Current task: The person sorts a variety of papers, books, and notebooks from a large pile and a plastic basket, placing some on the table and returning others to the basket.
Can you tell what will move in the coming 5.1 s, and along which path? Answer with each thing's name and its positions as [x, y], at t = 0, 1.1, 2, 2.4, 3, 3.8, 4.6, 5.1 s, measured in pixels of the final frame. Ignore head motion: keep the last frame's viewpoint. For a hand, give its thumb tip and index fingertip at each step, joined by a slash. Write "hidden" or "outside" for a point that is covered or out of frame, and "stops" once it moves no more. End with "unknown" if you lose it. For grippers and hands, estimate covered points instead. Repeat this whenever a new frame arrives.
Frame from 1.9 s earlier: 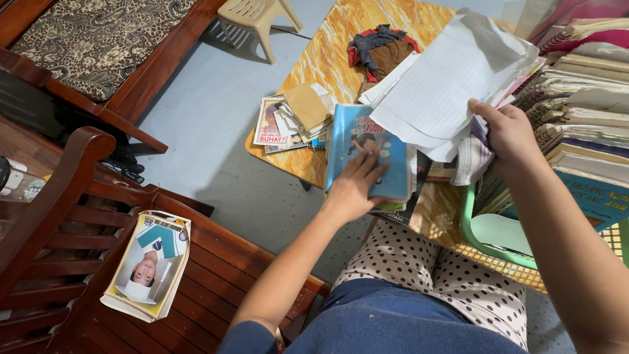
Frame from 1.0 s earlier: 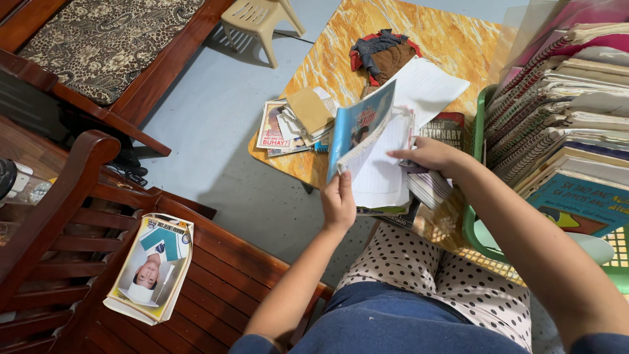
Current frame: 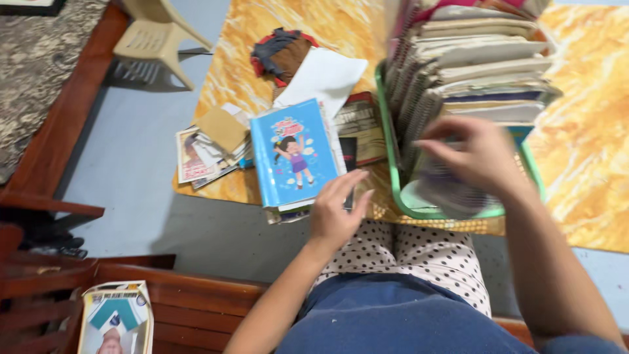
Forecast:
purple striped cloth: [452, 187] [518, 196] [396, 118] [353, 156] [290, 213] [381, 183] [383, 184] [361, 197]
teal book with abstract cover art: [513, 138] [512, 159] [347, 161] [316, 172] [310, 161] [301, 143] [365, 98] [296, 151]
bunch of patterned stationery: hidden [469, 144] [273, 162] [335, 194] [275, 168] [255, 178] [269, 158] [245, 171]
left hand: [367, 193]/[359, 172] [457, 182]/[457, 167] [317, 176]/[303, 157] [313, 171]/[312, 162] [291, 168]/[324, 171] [296, 187]/[279, 160] [273, 185]/[270, 171] [281, 185]/[283, 172]
right hand: [424, 147]/[430, 138] [546, 152]/[554, 149] [390, 86]/[372, 77] [347, 166]/[324, 156] [313, 246]/[272, 233] [359, 167]/[367, 170] [406, 138]/[393, 140] [347, 173]/[348, 165]

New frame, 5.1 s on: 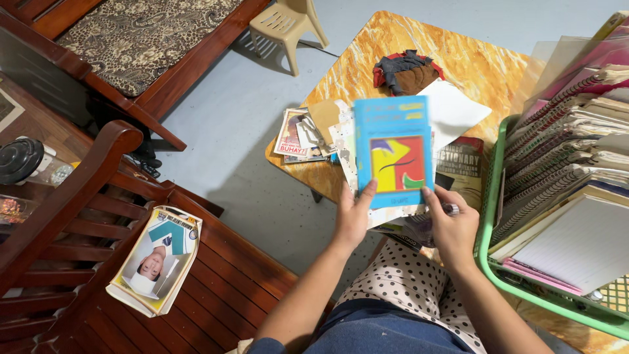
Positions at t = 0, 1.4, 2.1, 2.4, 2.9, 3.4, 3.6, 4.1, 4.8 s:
purple striped cloth: [432, 220] [614, 297] [627, 314] outside outside outside outside [515, 201] [474, 166]
teal book with abstract cover art: [394, 152] [339, 114] stops
bunch of patterned stationery: [347, 152] [310, 112] stops
white lined paper sheet: [580, 244] [612, 231] [622, 276] outside outside outside [620, 269] [474, 175] [416, 187]
pink checkered stationery pack with cream back: hidden hidden hidden [586, 210] [577, 183] [564, 169] [549, 150] [469, 102] [382, 156]
green illustrated bookmark: hidden hidden hidden hidden outside [601, 166] [585, 142] [525, 101] hidden
cream booklet with red title: hidden hidden hidden [563, 241] [599, 234] [565, 241] stops
beige card: hidden hidden [595, 237] [566, 222] [619, 212] [627, 216] stops
left hand: [361, 178]/[364, 168] [545, 238]/[548, 206] [542, 257]/[549, 243] [536, 220]/[531, 215] [553, 200]/[550, 194] [522, 153]/[523, 143] [506, 138]/[507, 123] [432, 131]/[436, 119] [393, 203]/[379, 176]
right hand: [428, 192]/[430, 186] [599, 256]/outside [622, 287]/outside outside outside outside outside [517, 162]/[520, 160] [456, 156]/[477, 137]

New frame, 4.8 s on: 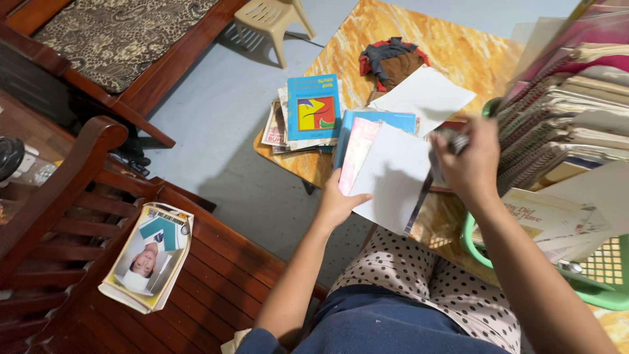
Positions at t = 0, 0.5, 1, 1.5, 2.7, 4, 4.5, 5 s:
purple striped cloth: [447, 155] [372, 135] [391, 176] [366, 173] [439, 147] [421, 152] [410, 206] [425, 183]
white lined paper sheet: [393, 179] [396, 198] [414, 201] [421, 190] [390, 129] stops
pink checkered stationery pack with cream back: [360, 149] [358, 169] [382, 158] [386, 147] [386, 184] [402, 185] stops
green illustrated bookmark: hidden hidden [416, 149] [411, 148] [302, 124] [385, 156] [390, 133] [425, 141]
left hand: [372, 196]/[358, 170] [373, 208]/[344, 172] [365, 196]/[347, 170] [369, 192]/[353, 168] [337, 190]/[337, 152] [369, 178]/[369, 159] [373, 157]/[373, 156] [396, 183]/[391, 151]
right hand: [430, 147]/[450, 127] [376, 152]/[360, 129] [397, 188]/[379, 170] [387, 177]/[369, 157] [439, 145]/[433, 129] [433, 140]/[415, 130] [419, 177]/[414, 177] [421, 179]/[415, 160]

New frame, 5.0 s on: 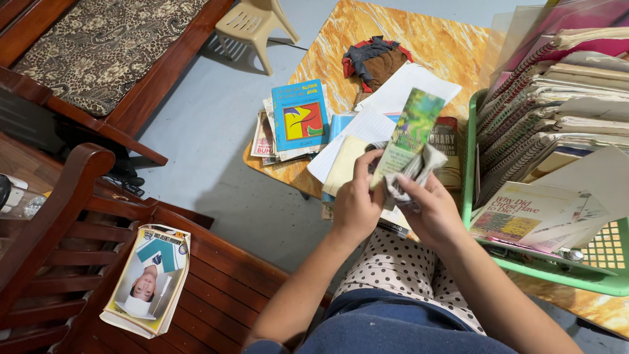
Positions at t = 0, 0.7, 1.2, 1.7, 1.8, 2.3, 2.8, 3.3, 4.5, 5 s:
purple striped cloth: [413, 177] [389, 158] [373, 159] [393, 168] [372, 169] [393, 171] [458, 132] [360, 151] hidden [394, 182]
pink checkered stationery pack with cream back: [352, 167] [352, 167] [352, 167] [352, 167] [380, 172] [367, 171] [391, 135] [360, 161] [355, 161] [375, 141]
green illustrated bookmark: [408, 136] [360, 162] [352, 125] [296, 117] [297, 124] [297, 124] [297, 124] [297, 124] [354, 149] [376, 133]
left hand: [384, 179]/[377, 148] [350, 176]/[351, 157] [339, 152]/[352, 150] [314, 136]/[301, 122] [335, 159]/[327, 142] [344, 176]/[327, 164] [350, 156]/[340, 146] [367, 205]/[366, 200] [359, 165]/[331, 148] [352, 157]/[345, 148]
right hand: [408, 173]/[401, 155] [405, 157]/[394, 136] [390, 181]/[373, 149] [398, 184]/[387, 153] [375, 190]/[363, 157] [392, 190]/[384, 158] [457, 138]/[472, 107] [368, 174]/[345, 151] [368, 180]/[366, 154] [380, 166]/[388, 149]

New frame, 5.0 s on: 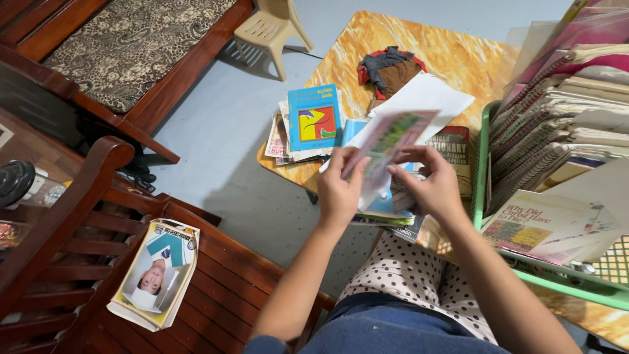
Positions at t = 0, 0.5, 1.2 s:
purple striped cloth: [406, 190] [428, 204] [431, 196]
green illustrated bookmark: [391, 140] [378, 147] [360, 156]
left hand: [366, 163]/[359, 153] [365, 171]/[383, 160] [358, 168]/[355, 148]
right hand: [393, 173]/[401, 156] [444, 160]/[414, 167] [413, 171]/[431, 145]

